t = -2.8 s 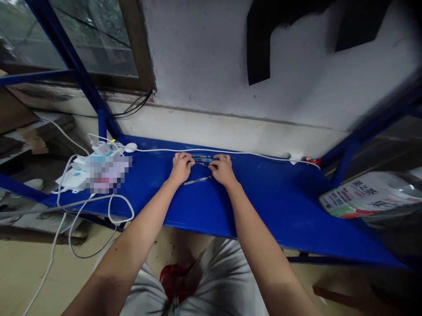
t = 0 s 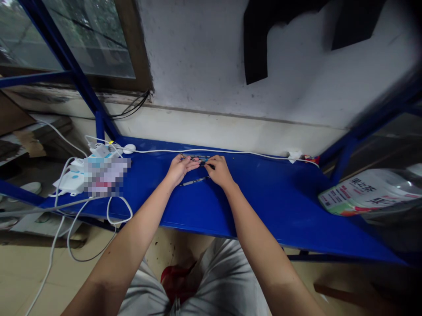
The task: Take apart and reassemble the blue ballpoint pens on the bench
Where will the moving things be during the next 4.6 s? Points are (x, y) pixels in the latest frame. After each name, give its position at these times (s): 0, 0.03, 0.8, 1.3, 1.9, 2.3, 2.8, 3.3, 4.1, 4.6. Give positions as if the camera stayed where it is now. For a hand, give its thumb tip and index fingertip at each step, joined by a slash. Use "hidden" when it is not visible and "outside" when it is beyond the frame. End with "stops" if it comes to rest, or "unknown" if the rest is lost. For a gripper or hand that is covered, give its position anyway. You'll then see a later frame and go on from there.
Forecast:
left hand: (191, 155)/(188, 158) (191, 155)/(188, 157) (191, 154)/(189, 157) (194, 154)/(191, 158) (197, 156)/(191, 158) (185, 152)/(176, 157) (183, 154)/(175, 157) (195, 157)/(190, 159) (195, 156)/(192, 155) (194, 155)/(192, 153)
right hand: (206, 165)/(202, 165) (206, 165)/(202, 165) (204, 165)/(201, 167) (203, 166)/(201, 169) (200, 166)/(200, 168) (215, 165)/(209, 163) (212, 167)/(208, 167) (207, 164)/(203, 165) stops

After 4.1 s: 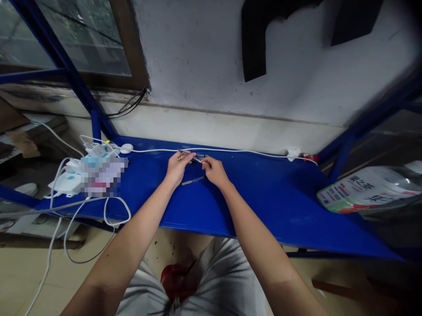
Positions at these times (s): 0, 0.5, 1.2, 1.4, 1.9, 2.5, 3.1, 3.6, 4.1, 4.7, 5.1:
left hand: (193, 155)/(190, 154) (192, 154)/(190, 152) (191, 155)/(189, 150) (191, 154)/(190, 151) (192, 155)/(190, 151) (192, 154)/(189, 153) (192, 154)/(189, 154) (191, 155)/(189, 155) (178, 145)/(190, 155) stops
right hand: (204, 163)/(200, 165) (204, 162)/(201, 167) (203, 158)/(201, 164) (203, 158)/(201, 163) (204, 158)/(202, 163) (201, 159)/(200, 165) (198, 164)/(198, 168) (212, 153)/(208, 155) (217, 153)/(214, 154) stops

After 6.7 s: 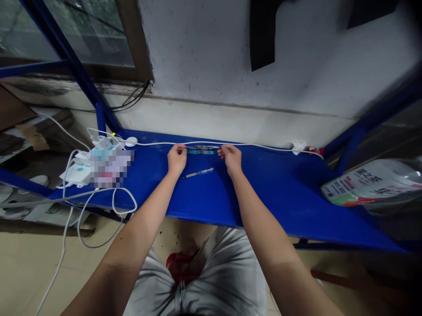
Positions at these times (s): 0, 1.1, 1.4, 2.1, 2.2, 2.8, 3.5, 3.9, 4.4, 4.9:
clear ballpoint pen barrel: (199, 173) (199, 173) (199, 173) (196, 167) (200, 154) (196, 156) (197, 154) (198, 155) (200, 155) (208, 155)
left hand: (186, 149)/(187, 148) (186, 154)/(188, 150) (186, 154)/(188, 150) (181, 149)/(184, 148) (184, 145)/(187, 144) (196, 147)/(192, 150) (197, 149)/(194, 148) (198, 152)/(195, 149) (198, 150)/(193, 152) (187, 142)/(183, 146)
right hand: (221, 144)/(221, 147) (212, 148)/(209, 148) (210, 148)/(209, 148) (201, 168)/(203, 168) (203, 157)/(205, 162) (196, 160)/(198, 165) (197, 160)/(198, 163) (199, 159)/(197, 158) (199, 160)/(197, 157) (208, 156)/(206, 155)

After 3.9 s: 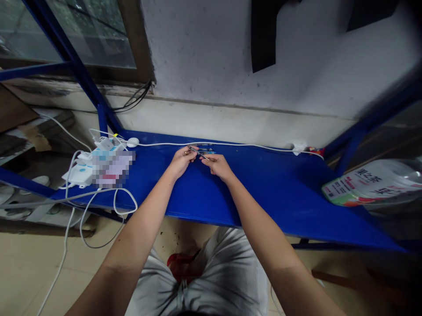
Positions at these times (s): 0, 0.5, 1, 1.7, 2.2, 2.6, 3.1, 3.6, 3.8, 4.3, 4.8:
clear ballpoint pen barrel: (200, 155) (201, 156) (210, 156) (216, 160) (215, 158) (209, 165) (206, 170) stops
thin pen refill: hidden hidden hidden (193, 161) (194, 160) (195, 156) (205, 152) (210, 157) (211, 161) (210, 166) (210, 166)
small dark pen grip section: hidden hidden (178, 148) (178, 152) (178, 151) (176, 151) (177, 148) (184, 152) (189, 156) (185, 153) (194, 162)
left hand: (200, 152)/(197, 149) (199, 151)/(195, 153) (188, 143)/(184, 147) (189, 146)/(184, 150) (187, 144)/(183, 150) (185, 143)/(181, 149) (186, 141)/(184, 146) (196, 151)/(195, 151) (196, 155)/(198, 155) (191, 154)/(187, 148) (185, 156)/(186, 158)
right hand: (200, 160)/(199, 159) (201, 161)/(198, 157) (209, 157)/(208, 156) (211, 161)/(212, 160) (213, 158)/(214, 159) (207, 165)/(207, 163) (214, 156)/(209, 160) (217, 158)/(211, 160) (218, 161)/(212, 161) (220, 154)/(215, 155) (222, 156)/(217, 157)

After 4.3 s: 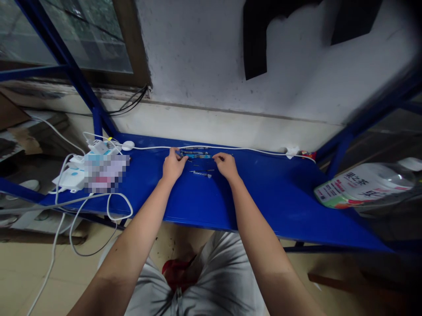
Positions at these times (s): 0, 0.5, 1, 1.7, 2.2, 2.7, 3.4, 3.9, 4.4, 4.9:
small dark pen grip section: (181, 156) (190, 166) (190, 166) (190, 166) (190, 166) (190, 166) (190, 166) (190, 166) (190, 166) hidden
left hand: (186, 158)/(183, 152) (181, 160)/(181, 161) (179, 160)/(181, 160) (186, 159)/(190, 159) (188, 160)/(192, 160) (189, 162)/(193, 161) stops
right hand: (215, 158)/(211, 159) (217, 159)/(213, 160) (218, 158)/(214, 159) (205, 161)/(202, 164) (202, 163)/(199, 165) (202, 162)/(198, 164) stops

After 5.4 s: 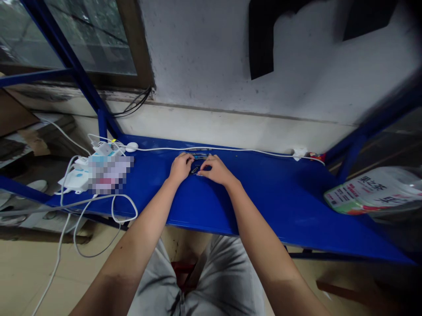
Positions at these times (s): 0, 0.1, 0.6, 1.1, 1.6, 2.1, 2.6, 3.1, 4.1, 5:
clear ballpoint pen barrel: (204, 175) (203, 174) (208, 162) (202, 162) (198, 160) (197, 164) (194, 161) (197, 162) (192, 158) (194, 159)
left hand: (191, 160)/(195, 160) (190, 160)/(195, 159) (193, 160)/(197, 160) (198, 163)/(202, 161) (193, 162)/(197, 161) (195, 164)/(198, 165) (193, 161)/(197, 163) (197, 163)/(200, 165) (188, 148)/(185, 154) (192, 150)/(187, 153)
right hand: (198, 172)/(200, 170) (198, 178)/(199, 175) (206, 165)/(204, 165) (205, 164)/(202, 164) (207, 166)/(205, 165) (202, 175)/(202, 175) (209, 165)/(207, 168) (206, 165)/(205, 169) (206, 163)/(205, 166) (203, 161)/(203, 163)

